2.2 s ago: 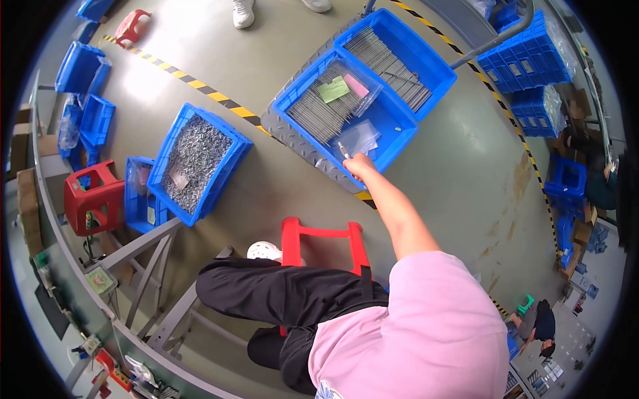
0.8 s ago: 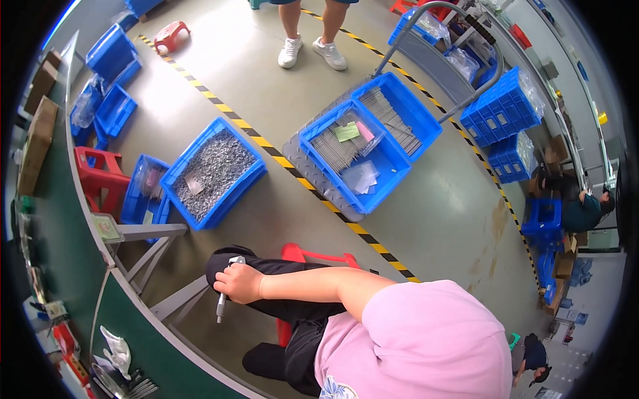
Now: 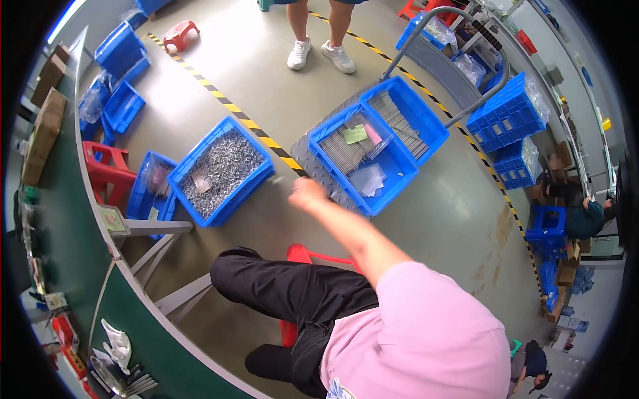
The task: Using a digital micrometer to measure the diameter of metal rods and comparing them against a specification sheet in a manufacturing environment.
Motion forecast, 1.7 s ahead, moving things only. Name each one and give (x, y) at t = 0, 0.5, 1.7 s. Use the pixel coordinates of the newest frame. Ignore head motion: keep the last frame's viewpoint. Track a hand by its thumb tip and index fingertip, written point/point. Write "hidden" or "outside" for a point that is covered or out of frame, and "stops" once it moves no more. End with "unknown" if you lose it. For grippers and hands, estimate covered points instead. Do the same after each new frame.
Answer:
digital micrometer: (290, 187) (437, 146) (226, 273)
right hand: (301, 196)/(303, 192) (421, 140)/(421, 140) (232, 270)/(223, 268)

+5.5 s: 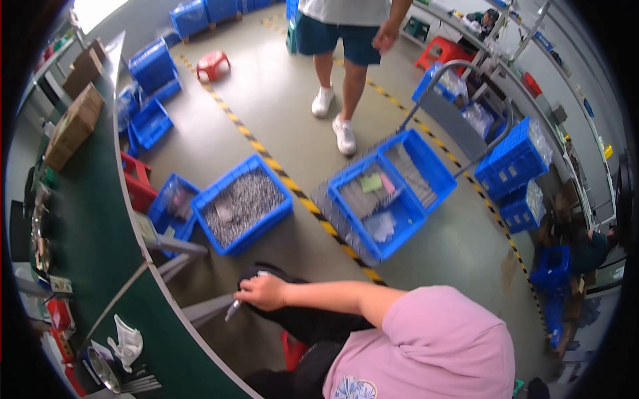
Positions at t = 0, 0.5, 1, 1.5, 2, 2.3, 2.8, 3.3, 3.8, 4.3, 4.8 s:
digital micrometer: (241, 298) (236, 304) (231, 305) (231, 305) (230, 290) (331, 263) (371, 271) (285, 272) (280, 298) (275, 326) (270, 355)
right hand: (251, 298)/(240, 295) (247, 308)/(234, 302) (241, 310)/(228, 304) (241, 311)/(230, 305) (241, 299)/(228, 281) (322, 256)/(321, 253) (365, 266)/(365, 269) (282, 276)/(279, 275) (266, 324)/(259, 320) (274, 343)/(264, 340) (276, 362)/(265, 356)

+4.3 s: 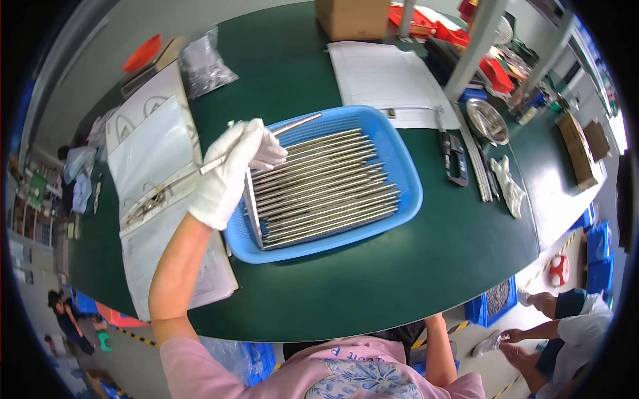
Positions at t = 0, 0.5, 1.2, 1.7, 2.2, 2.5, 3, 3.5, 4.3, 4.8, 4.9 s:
digital micrometer: (437, 307) (428, 297) (435, 294) (434, 292) (426, 285) (413, 267) (402, 267) (394, 269) (396, 248) (412, 278) (415, 284)
long metal rod: (245, 148) (282, 125) hidden hidden hidden hidden hidden hidden hidden hidden hidden
left hand: (248, 123)/(267, 145) (241, 124)/(254, 125) (219, 111)/(222, 103) (224, 107)/(230, 109) (259, 114)/(270, 121) (297, 136)/(290, 133) (283, 134)/(277, 129) (286, 139)/(281, 132) (293, 156)/(291, 145) (287, 164)/(285, 156) (308, 176)/(304, 169)
right hand: (414, 291)/(417, 281) (422, 300)/(426, 290) (434, 302)/(436, 294) (432, 299)/(434, 292) (424, 291)/(425, 286) (411, 275)/(413, 272) (399, 274)/(403, 273) (392, 277)/(400, 275) (392, 254)/(400, 251) (397, 259)/(399, 256) (410, 273)/(411, 270)

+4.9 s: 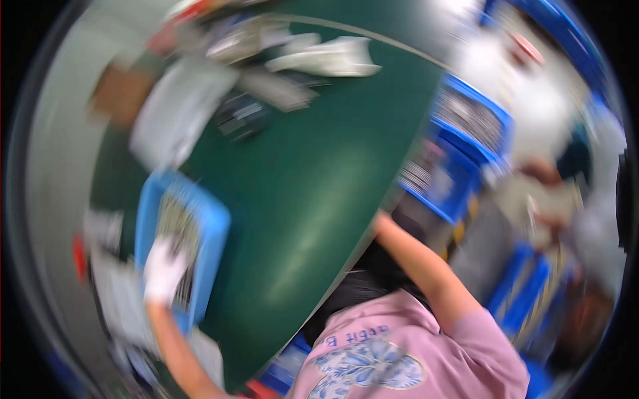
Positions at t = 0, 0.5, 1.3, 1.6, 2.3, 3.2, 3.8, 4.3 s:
digital micrometer: (356, 218) (397, 232) (389, 247) (374, 239) hidden (391, 268) (342, 270) (240, 260)
left hand: (181, 251)/(178, 246) (174, 259)/(174, 255) (164, 258)/(165, 260) (161, 266)/(160, 266) (187, 269)/(184, 263) (189, 228)/(192, 218) (162, 269)/(159, 276) (147, 322)/(168, 319)
right hand: (349, 209)/(348, 205) (392, 242)/(392, 228) (392, 255)/(392, 243) (377, 246)/(376, 234) (376, 226)/(365, 233) (397, 269)/(369, 265) (356, 279)/(321, 282) (224, 198)/(217, 259)

